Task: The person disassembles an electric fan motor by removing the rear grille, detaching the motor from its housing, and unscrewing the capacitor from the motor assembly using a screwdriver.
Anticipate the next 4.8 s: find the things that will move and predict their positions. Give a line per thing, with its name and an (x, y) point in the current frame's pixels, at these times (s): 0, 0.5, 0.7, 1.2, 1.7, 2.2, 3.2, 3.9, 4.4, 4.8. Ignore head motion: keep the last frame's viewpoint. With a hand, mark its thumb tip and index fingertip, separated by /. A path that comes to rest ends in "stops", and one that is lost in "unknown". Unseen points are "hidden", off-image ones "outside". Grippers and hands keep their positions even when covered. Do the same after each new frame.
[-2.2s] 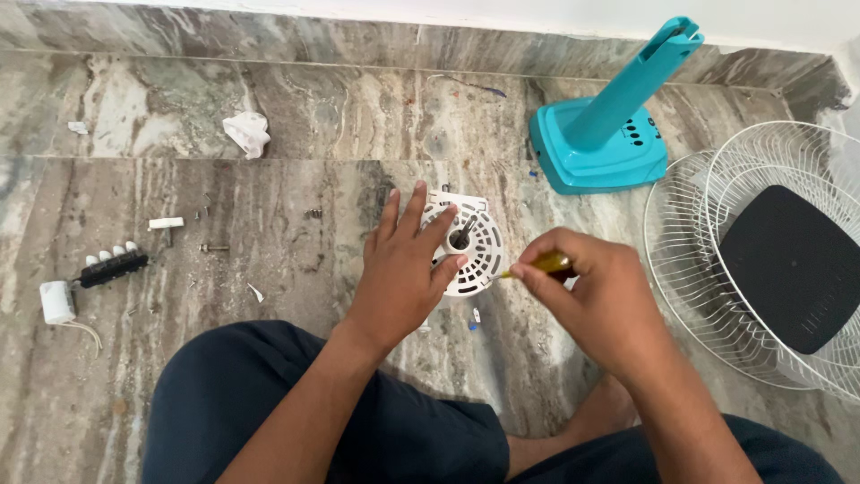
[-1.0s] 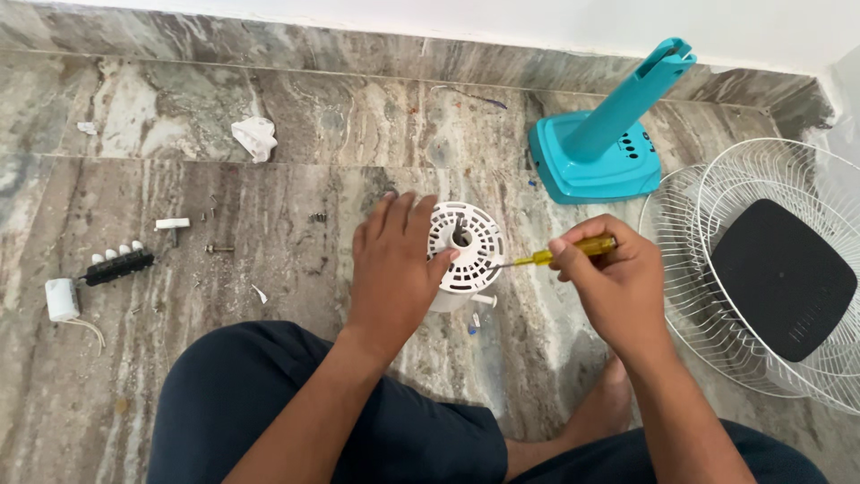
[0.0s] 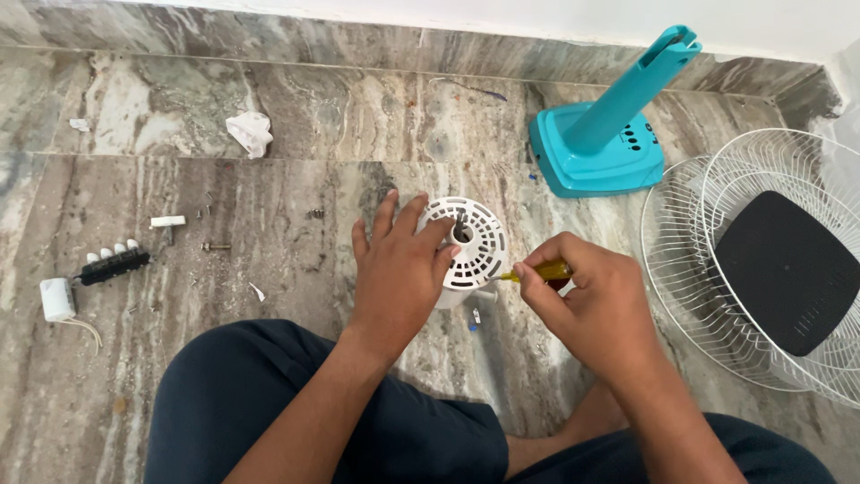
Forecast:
yellow-handled screwdriver: (537, 272) (537, 261) (533, 260) (533, 251) (558, 248) (521, 279) (512, 279) (514, 281) hidden hidden
metal fan motor with shaft: (462, 233) (455, 233) (454, 231) (455, 233) (459, 235) (471, 234) (474, 288) (485, 291) (475, 294) (477, 302)
left hand: (455, 250)/(449, 226) (447, 249)/(444, 222) (446, 250)/(441, 223) (454, 251)/(432, 220) (461, 245)/(434, 203) (463, 296)/(463, 214) (478, 273)/(456, 204) (480, 271)/(465, 221) (462, 281)/(441, 205) (467, 276)/(446, 207)
right hand: (517, 272)/(532, 267) (546, 247)/(546, 251) (544, 241)/(543, 251) (550, 229)/(549, 239) (576, 217)/(575, 232) (485, 312)/(489, 222) (490, 273)/(491, 227) (500, 282)/(495, 232) (489, 281)/(501, 233) (472, 283)/(467, 253)

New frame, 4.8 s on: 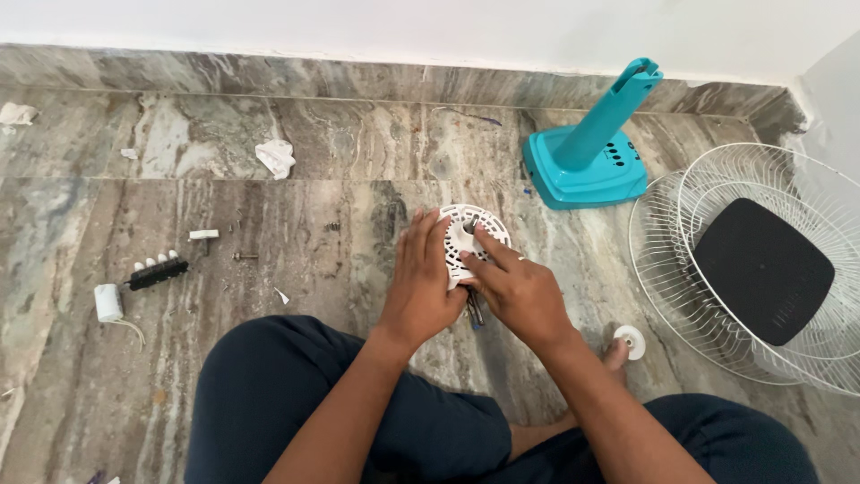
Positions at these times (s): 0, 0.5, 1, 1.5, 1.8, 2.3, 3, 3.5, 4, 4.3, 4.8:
yellow-handled screwdriver: hidden hidden (532, 264) (561, 266) (547, 261) (550, 250) (544, 268) (535, 265) stops
round white slotted motor grille: (470, 242) (472, 242) (473, 244) (485, 257) stops
white plastic motor housing: hidden hidden (461, 284) (471, 305) (467, 311) stops
metal fan motor with shaft: (473, 298) (478, 296) (472, 230) (487, 252) stops
left hand: (464, 278)/(443, 217) (465, 288)/(450, 219) (480, 300)/(456, 232) (475, 275)/(454, 219) (470, 275)/(449, 219) (476, 278)/(449, 226) (459, 266)/(450, 261) (456, 266)/(448, 268) (454, 268)/(445, 269) (459, 270)/(453, 274) (462, 263)/(452, 277)
right hand: (468, 282)/(463, 255) (474, 281)/(476, 257) (490, 285)/(506, 223) (522, 267)/(533, 249) (505, 271)/(511, 238) (508, 257)/(521, 216) (500, 267)/(521, 255) (493, 273)/(517, 251) (494, 274)/(519, 249) (497, 272)/(527, 241) (498, 269)/(518, 244)

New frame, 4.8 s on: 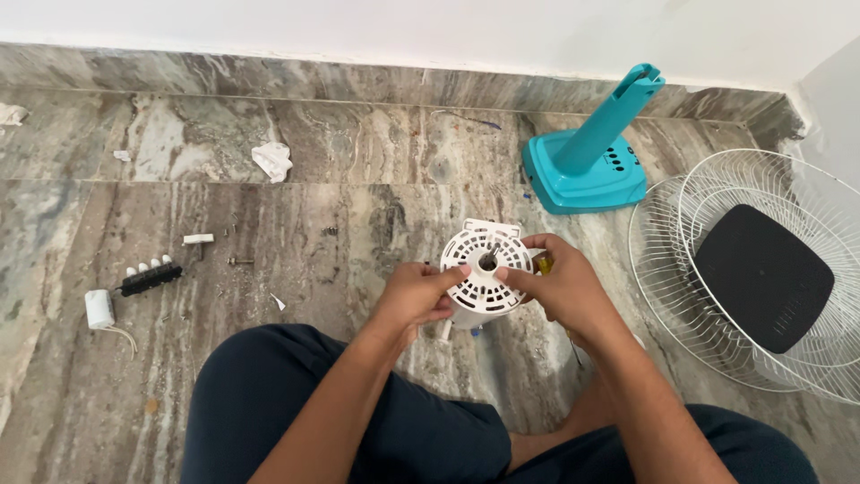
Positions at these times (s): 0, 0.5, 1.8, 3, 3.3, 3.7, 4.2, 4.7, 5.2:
yellow-handled screwdriver: (544, 269) (525, 271) (568, 271) (390, 172) (364, 159) (334, 167) (356, 130) (507, 195) (618, 276)
round white slotted motor grille: (486, 268) (484, 271) (503, 218) (343, 143) (326, 143) (300, 144) (279, 123) (286, 146) (286, 146)
white plastic motor housing: (469, 319) (470, 320) (489, 268) (489, 268) (489, 268) (489, 268) (489, 268) (489, 268) (483, 261)
left hand: (465, 268)/(453, 283) (462, 274)/(455, 285) (461, 231)/(456, 212) (326, 144)/(308, 118) (314, 158)/(291, 128) (286, 167)/(263, 132) (307, 152)/(276, 116) (461, 247)/(437, 202) (504, 303)/(470, 233)
right hand: (501, 276)/(521, 250) (475, 289)/(522, 239) (537, 234)/(547, 197) (362, 171)/(376, 153) (345, 160)/(358, 140) (319, 170)/(326, 142) (327, 125)/(345, 97) (493, 198)/(496, 144) (615, 240)/(604, 220)

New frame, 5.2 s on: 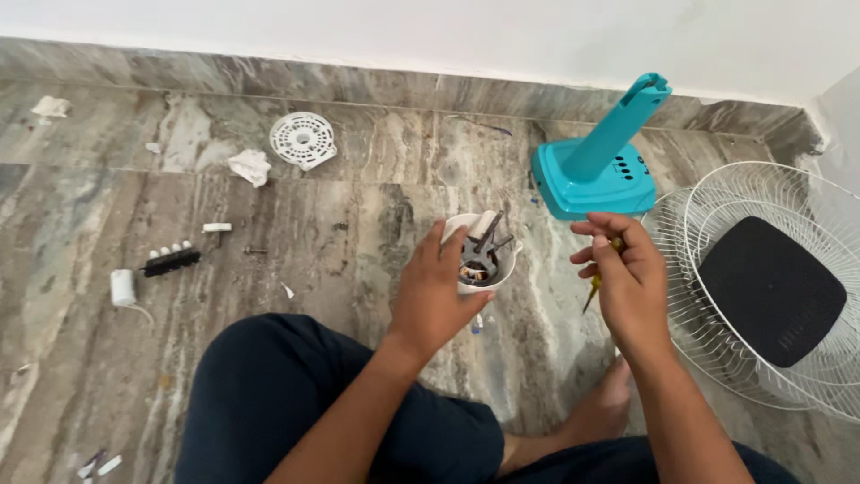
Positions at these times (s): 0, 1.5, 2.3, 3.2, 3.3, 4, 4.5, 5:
yellow-handled screwdriver: (601, 272) (526, 275) (520, 283) (534, 268) (536, 267) (542, 266) (513, 277) (538, 347)
white plastic motor housing: (478, 255) (468, 269) (467, 268) (472, 265) (472, 265) (465, 274) (467, 265) (468, 263)
metal fan motor with shaft: (477, 257) (467, 259) (465, 276) (470, 268) (471, 267) (467, 262) (470, 268) (478, 274)
left hand: (492, 294)/(464, 226) (476, 265)/(472, 221) (464, 272)/(468, 238) (469, 242)/(462, 241) (466, 237)/(460, 237) (452, 219)/(450, 235) (458, 226)/(456, 238) (464, 232)/(468, 239)
right hand: (599, 238)/(591, 218) (506, 282)/(508, 272) (497, 286)/(504, 296) (503, 271)/(506, 282) (506, 270)/(507, 275) (504, 270)/(505, 250) (475, 284)/(477, 266) (455, 299)/(466, 249)

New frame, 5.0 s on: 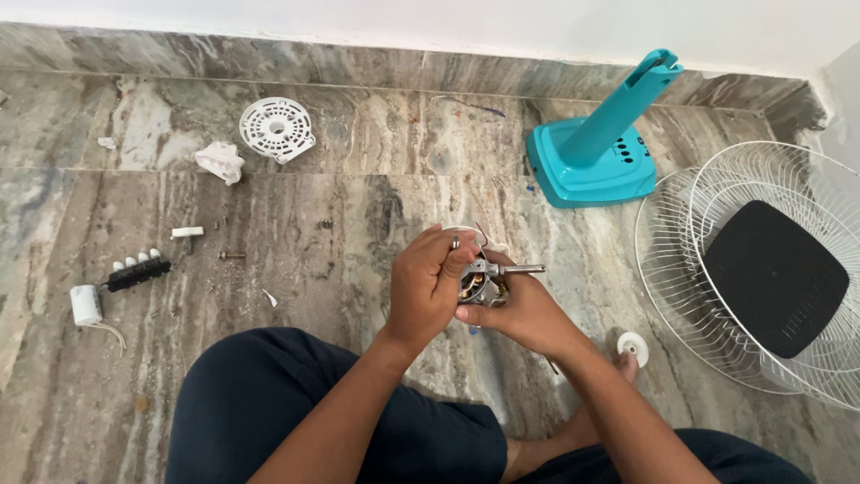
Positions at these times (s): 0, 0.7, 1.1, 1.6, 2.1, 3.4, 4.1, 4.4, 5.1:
yellow-handled screwdriver: (551, 363) (537, 357) (539, 351) (551, 348) (530, 328) (563, 318) (553, 273) stops
white plastic motor housing: (474, 278) (484, 271) (484, 266) (477, 265) (473, 264) (496, 262) stops
metal fan motor with shaft: (480, 278) (485, 269) (485, 264) (476, 266) (468, 266) (490, 266) (491, 266) (491, 266) (499, 263)
left hand: (469, 245)/(473, 250) (469, 241)/(484, 228) (479, 276)/(479, 220) (479, 316)/(468, 228) (482, 306)/(443, 207) (499, 304)/(463, 226) (505, 302)/(457, 217) (507, 301)/(459, 218) (507, 304)/(465, 225)
right hand: (459, 315)/(468, 255) (465, 303)/(489, 235) (475, 297)/(500, 239) (484, 292)/(497, 244) (508, 255)/(493, 248) (537, 240)/(532, 264) (516, 281)/(503, 258) (517, 277)/(508, 253) (517, 259)/(518, 247)

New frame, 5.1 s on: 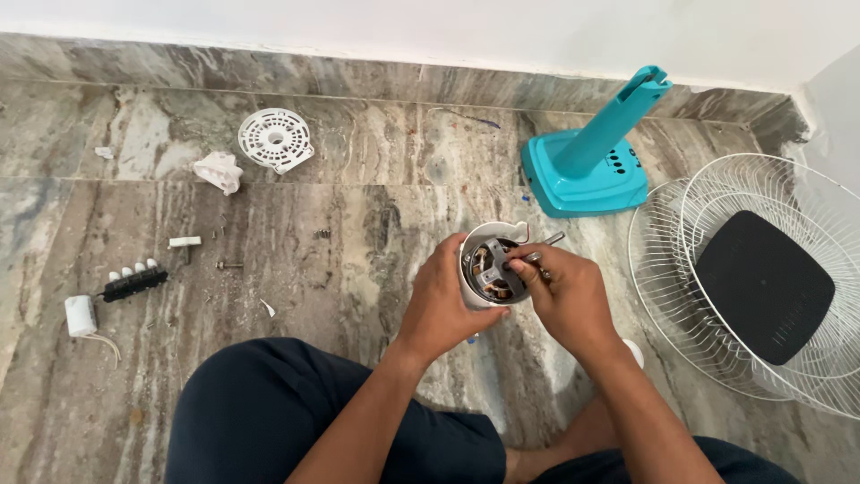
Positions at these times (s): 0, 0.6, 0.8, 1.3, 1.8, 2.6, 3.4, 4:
yellow-handled screwdriver: (546, 274) (577, 267) (605, 256) (611, 257) (612, 262) (595, 272) (578, 270) (561, 273)
white plastic motor housing: (492, 266) (488, 268) (496, 268) (506, 270) (509, 271) (501, 278) (496, 274) (491, 281)
metal fan motor with shaft: (496, 270) (521, 256) (540, 252) (550, 251) (552, 249) (537, 264) (524, 269) (510, 275)
left hand: (503, 311)/(462, 234) (486, 319)/(451, 234) (487, 316)/(458, 240) (499, 321)/(474, 246) (506, 324)/(475, 246) (485, 328)/(474, 247) (510, 322)/(455, 233) (499, 327)/(449, 234)
right hand: (513, 266)/(514, 254) (545, 247)/(541, 240) (572, 230)/(563, 232) (584, 225)/(576, 233) (584, 227)/(580, 232) (562, 244)/(561, 243) (549, 243)/(549, 245) (529, 249)/(530, 251)

